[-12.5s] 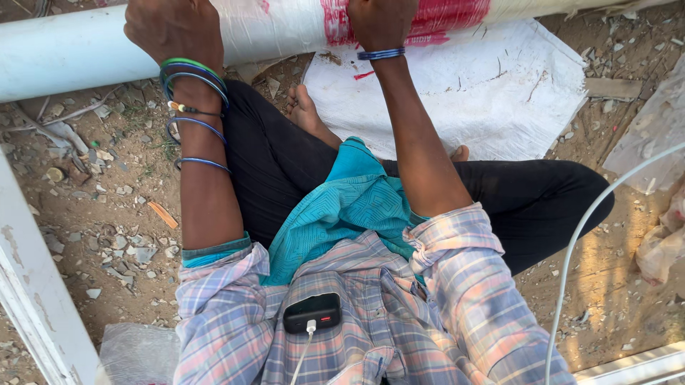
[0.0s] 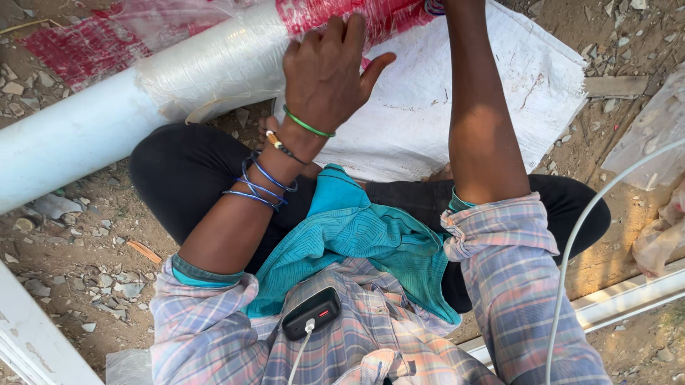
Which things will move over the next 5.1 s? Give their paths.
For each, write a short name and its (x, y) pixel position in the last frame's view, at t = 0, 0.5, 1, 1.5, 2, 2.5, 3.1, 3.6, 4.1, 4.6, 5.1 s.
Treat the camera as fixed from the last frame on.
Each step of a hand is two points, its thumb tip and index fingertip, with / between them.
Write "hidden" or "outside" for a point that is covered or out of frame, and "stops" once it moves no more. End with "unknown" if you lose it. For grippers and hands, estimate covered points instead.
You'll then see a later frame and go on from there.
long white pipe with red band: (310, 24) (291, 8) (310, 6) (310, 19) (306, 19) (320, 17) (318, 4) (317, 4) (322, 1) (306, 3) (334, 25)
small knife with wooden handle: hidden hidden hidden (364, 138) (362, 136) (386, 128) (386, 82) (386, 111) (384, 122) (371, 83) outside
left hand: (386, 52)/(356, 14) (342, 46)/(339, 48) (370, 55)/(355, 64) (366, 77)/(346, 48) (343, 46)/(330, 46) (370, 57)/(347, 41) (346, 43)/(332, 36) (342, 47)/(328, 39) (342, 61)/(330, 47) (340, 76)/(331, 60) (292, 97)/outside

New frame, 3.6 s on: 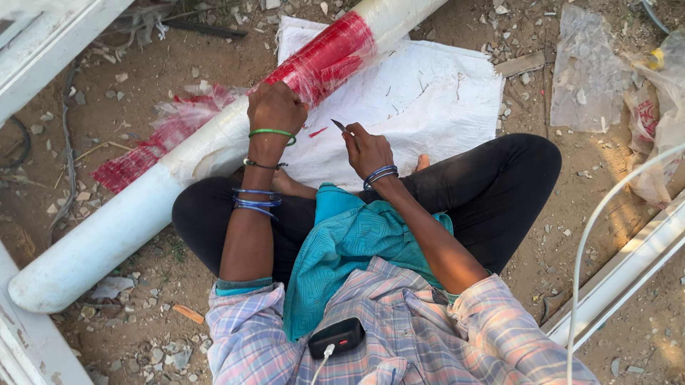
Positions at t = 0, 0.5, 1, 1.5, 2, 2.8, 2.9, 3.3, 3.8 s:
long white pipe with red band: (280, 86) (283, 83) (270, 88) (285, 86) (277, 78) (285, 76) (282, 71) (287, 64) (278, 45)
small knife with wooden handle: (347, 132) (351, 142) (331, 119) (307, 33) outside outside outside hidden hidden
clear plastic wrap piece with red print: (193, 111) (193, 111) (193, 111) (193, 111) (193, 111) (193, 111) (193, 111) (299, 57) (291, 47)
left hand: (305, 106)/(294, 104) (308, 114)/(297, 108) (310, 124)/(301, 116) (276, 135)/(256, 70) (255, 117)/(254, 98) (310, 133)/(293, 115) (272, 108)/(246, 82) (323, 80)/(300, 40) (308, 83)/(279, 60)
right hand: (342, 131)/(344, 123) (345, 144)/(335, 124) (330, 126)/(337, 127) (299, 42)/(314, 39) outside outside outside outside (321, 8)/outside

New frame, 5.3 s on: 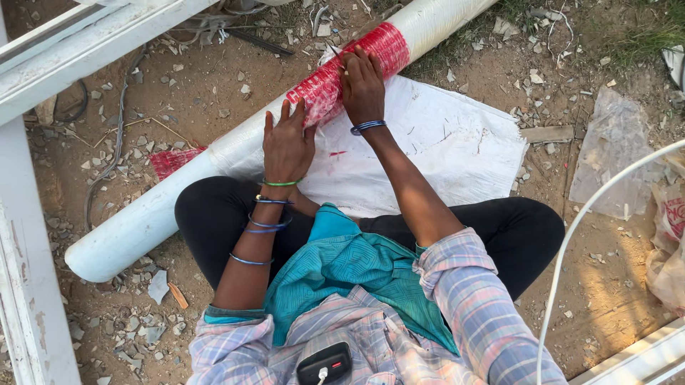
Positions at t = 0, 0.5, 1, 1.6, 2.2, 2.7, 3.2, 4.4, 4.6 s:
long white pipe with red band: (310, 98) (304, 76) (290, 86) (233, 113) (233, 113) (233, 113) (319, 45) (328, 91) (328, 91)
small knife with wooden handle: (340, 60) outside (350, 8) (323, 90) (318, 94) (396, 74) (549, 98) (580, 161) (466, 158)
clear plastic wrap piece with red print: (312, 112) (354, 197) (74, 210) outside outside outside hidden hidden hidden
left hand: (316, 128)/(310, 107) (361, 198)/(369, 190) (144, 214)/(124, 197) outside outside (98, 280)/(73, 278) (321, 86)/(286, 37) (274, 161)/(250, 134) (388, 187)/(382, 162)
right hand: (345, 70)/(346, 58) outside (332, 17)/(339, 12) (313, 98)/(317, 85) (317, 105)/(323, 103) (383, 92)/(388, 91) (514, 103)/(518, 107) (526, 168)/(543, 164) (458, 175)/(475, 171)

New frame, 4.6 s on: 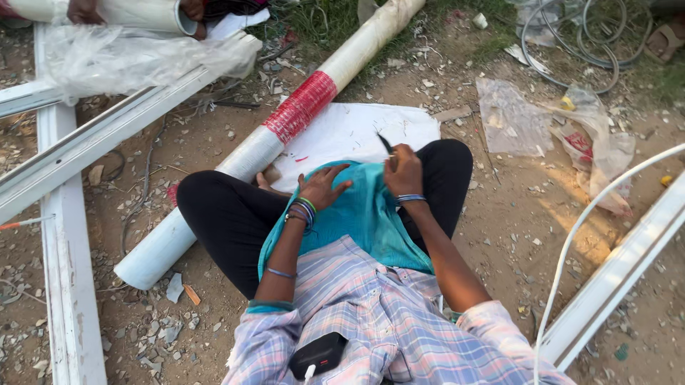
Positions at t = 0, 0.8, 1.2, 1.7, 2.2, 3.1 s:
long white pipe with red band: (281, 123) (281, 123) (295, 109) (301, 109) (282, 118) (266, 135)
small knife with wooden handle: (389, 149) (396, 157) (366, 145) (361, 141) (353, 155) (335, 172)
left hand: (344, 182)/(339, 170) (345, 201)/(334, 206) (312, 161)/(297, 123) (301, 149)/(290, 115) (281, 143)/(268, 130) (275, 188)/(272, 168)
right hand: (388, 163)/(397, 156) (382, 170)/(387, 168) (353, 153)/(359, 154) (349, 145)/(354, 147) (347, 158)/(349, 164) (331, 175)/(333, 178)

